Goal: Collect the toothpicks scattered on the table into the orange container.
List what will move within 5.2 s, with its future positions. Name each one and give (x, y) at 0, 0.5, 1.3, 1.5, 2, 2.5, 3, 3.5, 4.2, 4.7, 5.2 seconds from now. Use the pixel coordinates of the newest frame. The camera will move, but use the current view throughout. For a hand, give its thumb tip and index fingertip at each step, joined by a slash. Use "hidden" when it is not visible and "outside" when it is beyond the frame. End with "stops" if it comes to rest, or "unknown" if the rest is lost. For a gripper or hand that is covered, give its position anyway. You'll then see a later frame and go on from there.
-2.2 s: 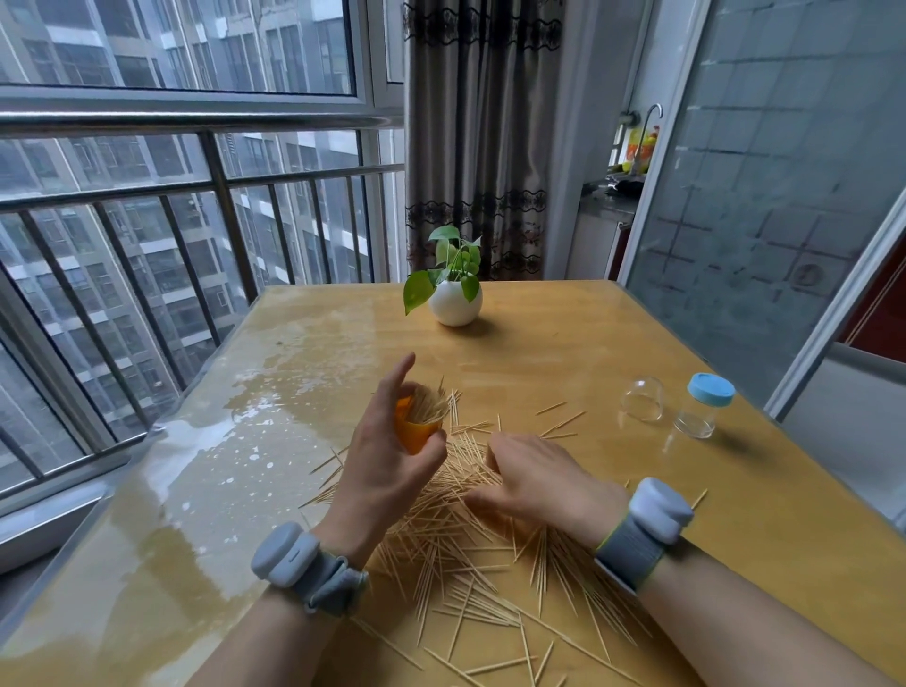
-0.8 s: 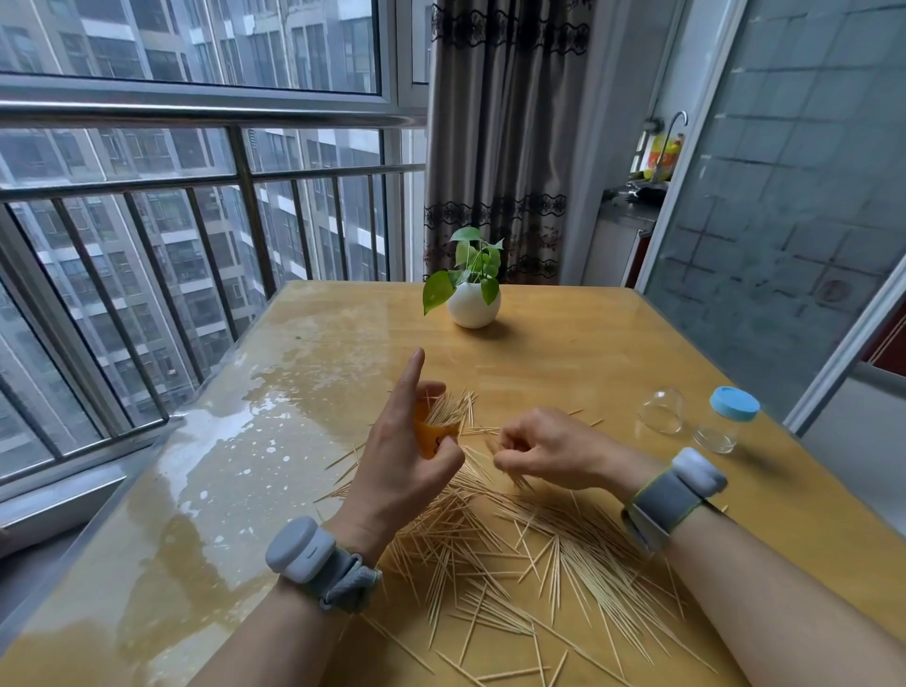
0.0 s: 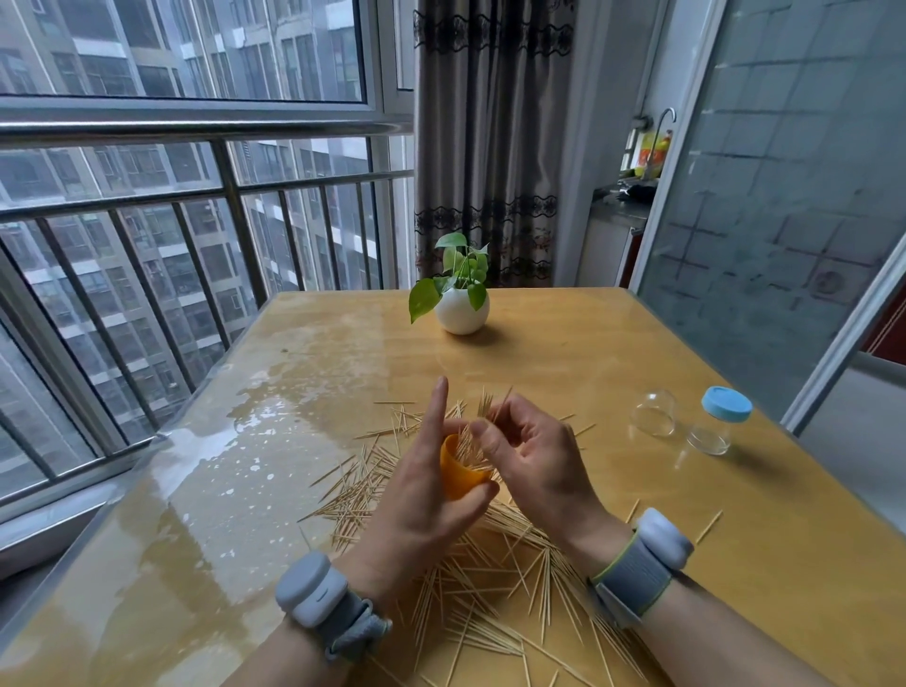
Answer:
orange container: (463, 473) (465, 479) (469, 487) (413, 441) (351, 417) (362, 419) (371, 425) (376, 427) (467, 479) stops
bunch of toothpicks: hidden hidden hidden hidden hidden hidden hidden (479, 470) (523, 390) (491, 412) (481, 452)
left hand: (497, 486)/(442, 375) (496, 491)/(456, 380) (494, 500)/(485, 422) (448, 450)/(426, 398) (387, 416)/(352, 377) (394, 419)/(359, 379) (403, 428)/(371, 385) (415, 432)/(381, 386) (505, 494)/(482, 430) stops
right hand: (473, 422)/(477, 433) (493, 405)/(479, 401) (484, 424)/(471, 388) (504, 412)/(504, 392) (420, 421)/(425, 423) (421, 507)/(425, 463) (426, 491)/(436, 479) (465, 462)/(486, 469) (519, 380)/(519, 396) (480, 414)/(478, 427) (487, 411)/(464, 407)

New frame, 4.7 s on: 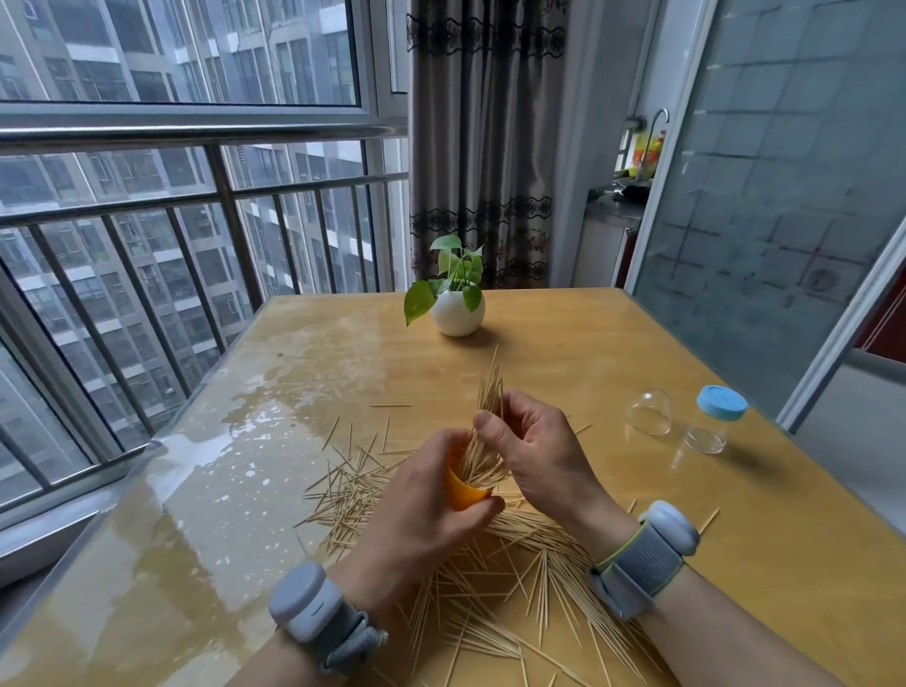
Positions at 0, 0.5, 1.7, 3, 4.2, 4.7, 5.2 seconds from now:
orange container: (466, 486) (462, 486) (454, 485) (423, 459) (456, 480) stops
bunch of toothpicks: (487, 414) (477, 455) hidden hidden hidden hidden hidden
left hand: (506, 501)/(481, 439) (500, 497)/(478, 433) (490, 497)/(486, 443) (457, 471)/(435, 380) (494, 494)/(447, 381) (493, 493)/(446, 383) (485, 508)/(441, 385)
right hand: (476, 417)/(473, 429) (482, 413)/(460, 410) (484, 415)/(463, 410) (512, 522)/(530, 522) (471, 436)/(473, 435) (485, 430)/(475, 423) (456, 475)/(450, 454)

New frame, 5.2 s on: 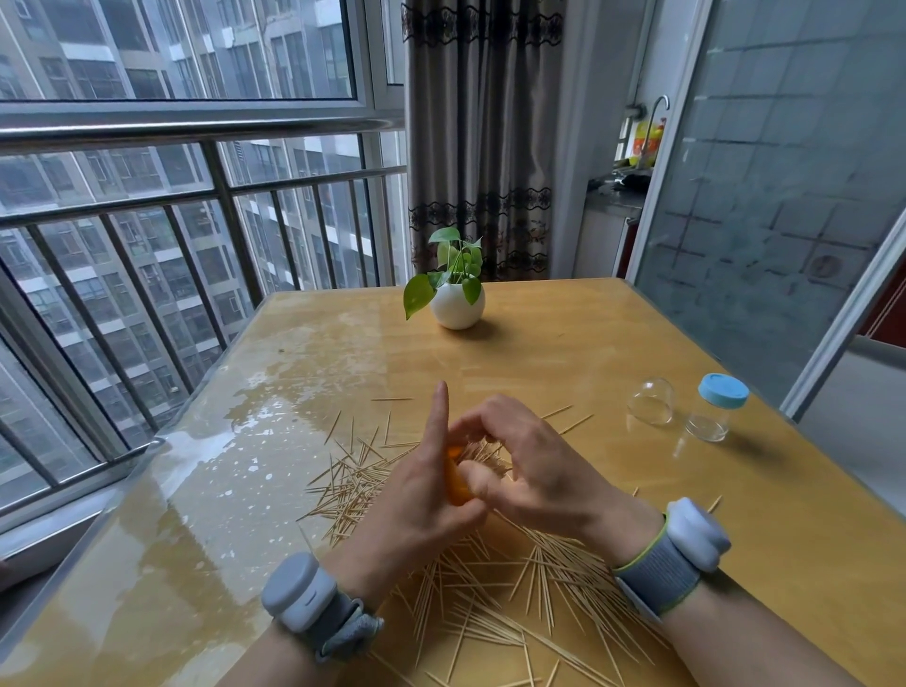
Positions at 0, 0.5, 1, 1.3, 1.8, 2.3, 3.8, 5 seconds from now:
orange container: (459, 477) (460, 476) (465, 477) (476, 493) (466, 476) (437, 447) (387, 425) (395, 434)
left hand: (487, 498)/(441, 377) (496, 495)/(436, 370) (496, 495)/(439, 370) (507, 518)/(466, 385) (503, 496)/(451, 379) (476, 459)/(426, 369) (420, 428)/(356, 346) (428, 434)/(367, 355)
right hand: (457, 466)/(451, 445) (484, 427)/(484, 423) (472, 425)/(473, 428) (480, 425)/(478, 442) (505, 420)/(493, 421) (575, 543)/(606, 472) (430, 555)/(472, 486) (458, 483)/(485, 489)

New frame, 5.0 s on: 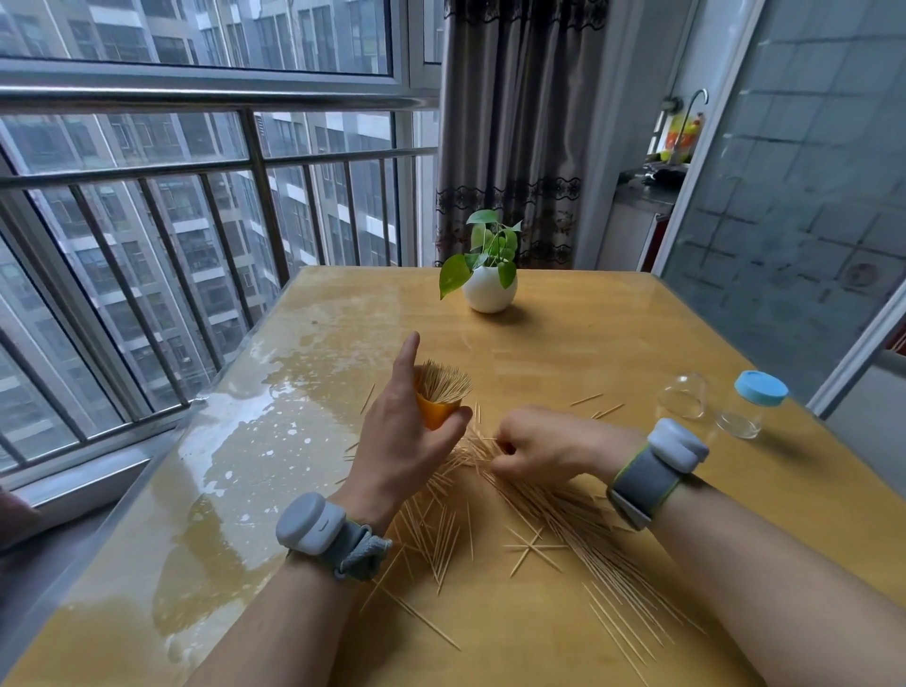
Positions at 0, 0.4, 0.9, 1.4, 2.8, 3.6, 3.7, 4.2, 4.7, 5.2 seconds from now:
orange container: (437, 407) (462, 422) (508, 456) (502, 447) (499, 449) (498, 444) (497, 456) (501, 447) (493, 436) (515, 466)
bunch of toothpicks: (507, 475) (547, 415) (580, 354) (526, 384) hidden hidden hidden hidden hidden hidden
left hand: (469, 409)/(413, 328) (501, 431)/(452, 341) (550, 476)/(497, 361) (543, 461)/(488, 357) (530, 459)/(500, 372) (518, 465)/(472, 357) (522, 463)/(471, 356) (536, 463)/(468, 350) (536, 447)/(461, 349) (555, 481)/(499, 356)
right hand: (493, 459)/(520, 467) (532, 400)/(544, 421) (570, 340)/(571, 356) (514, 387)/(510, 398) (532, 412)/(509, 408) (486, 446)/(489, 429) (488, 435)/(494, 432) (506, 411)/(507, 413) (495, 437)/(501, 401) (525, 382)/(499, 369)

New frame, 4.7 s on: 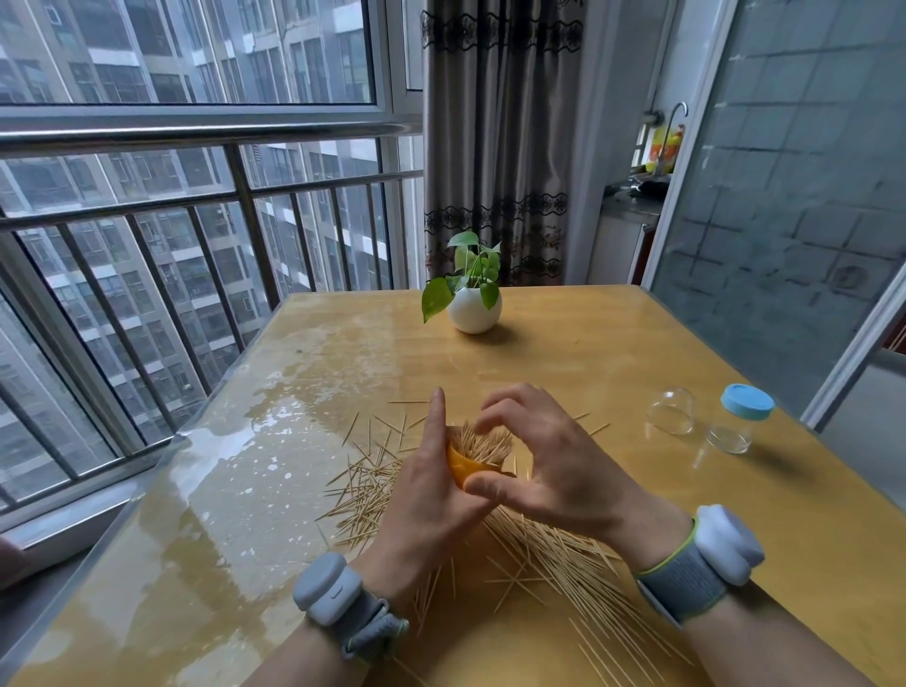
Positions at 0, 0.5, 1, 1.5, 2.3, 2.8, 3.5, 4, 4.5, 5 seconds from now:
orange container: (471, 466) (494, 497) (483, 485) (466, 469) (468, 471) (485, 484) (486, 480) (486, 480) (475, 472) (488, 494)
bunch of toothpicks: hidden hidden hidden hidden (544, 509) (556, 412) (506, 429) (489, 442) hidden hidden
left hand: (516, 476)/(437, 377) (536, 511)/(474, 383) (536, 502)/(494, 402) (497, 477)/(477, 414) (502, 479)/(478, 424) (527, 498)/(498, 431) (527, 492)/(500, 436) (523, 491)/(499, 457) (508, 477)/(491, 450) (521, 500)/(510, 470)
right hand: (470, 469)/(477, 430) (497, 412)/(475, 396) (487, 436)/(470, 385) (521, 530)/(577, 520) (542, 506)/(565, 511) (548, 386)/(556, 403) (509, 407)/(511, 423) (490, 420)/(484, 429) (501, 420)/(483, 416) (478, 437)/(474, 405)

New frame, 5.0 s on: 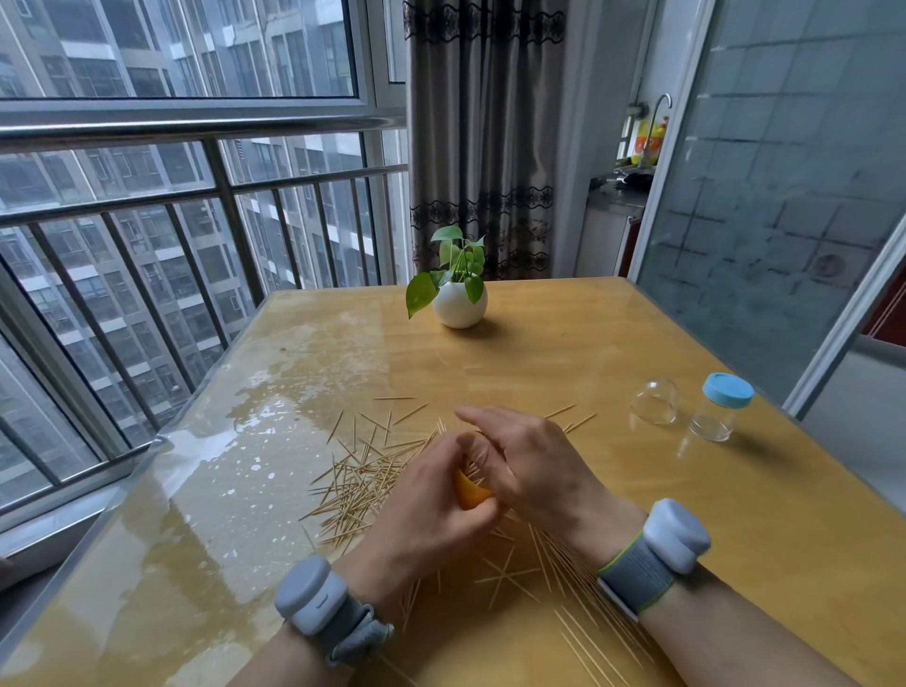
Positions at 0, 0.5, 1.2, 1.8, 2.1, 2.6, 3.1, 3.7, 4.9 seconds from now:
orange container: (471, 489) (457, 469) (275, 439) (270, 461) (270, 461) (270, 461) (270, 461) (278, 460) (479, 475)
bunch of toothpicks: hidden hidden hidden hidden hidden hidden hidden (399, 495) (522, 380)
left hand: (505, 493)/(493, 464) (489, 475)/(471, 429) (317, 454)/(288, 421) (333, 470)/(328, 410) (389, 507)/(386, 452) (337, 456)/(357, 407) (327, 477)/(355, 438) (308, 470)/(234, 422) (510, 488)/(477, 435)
right hand: (461, 432)/(457, 400) (518, 395)/(513, 381) (376, 411)/(384, 393) (382, 501)/(376, 483) (442, 470)/(435, 455) (389, 550)/(426, 493) (394, 540)/(438, 501) (410, 504)/(430, 493) (504, 378)/(509, 407)

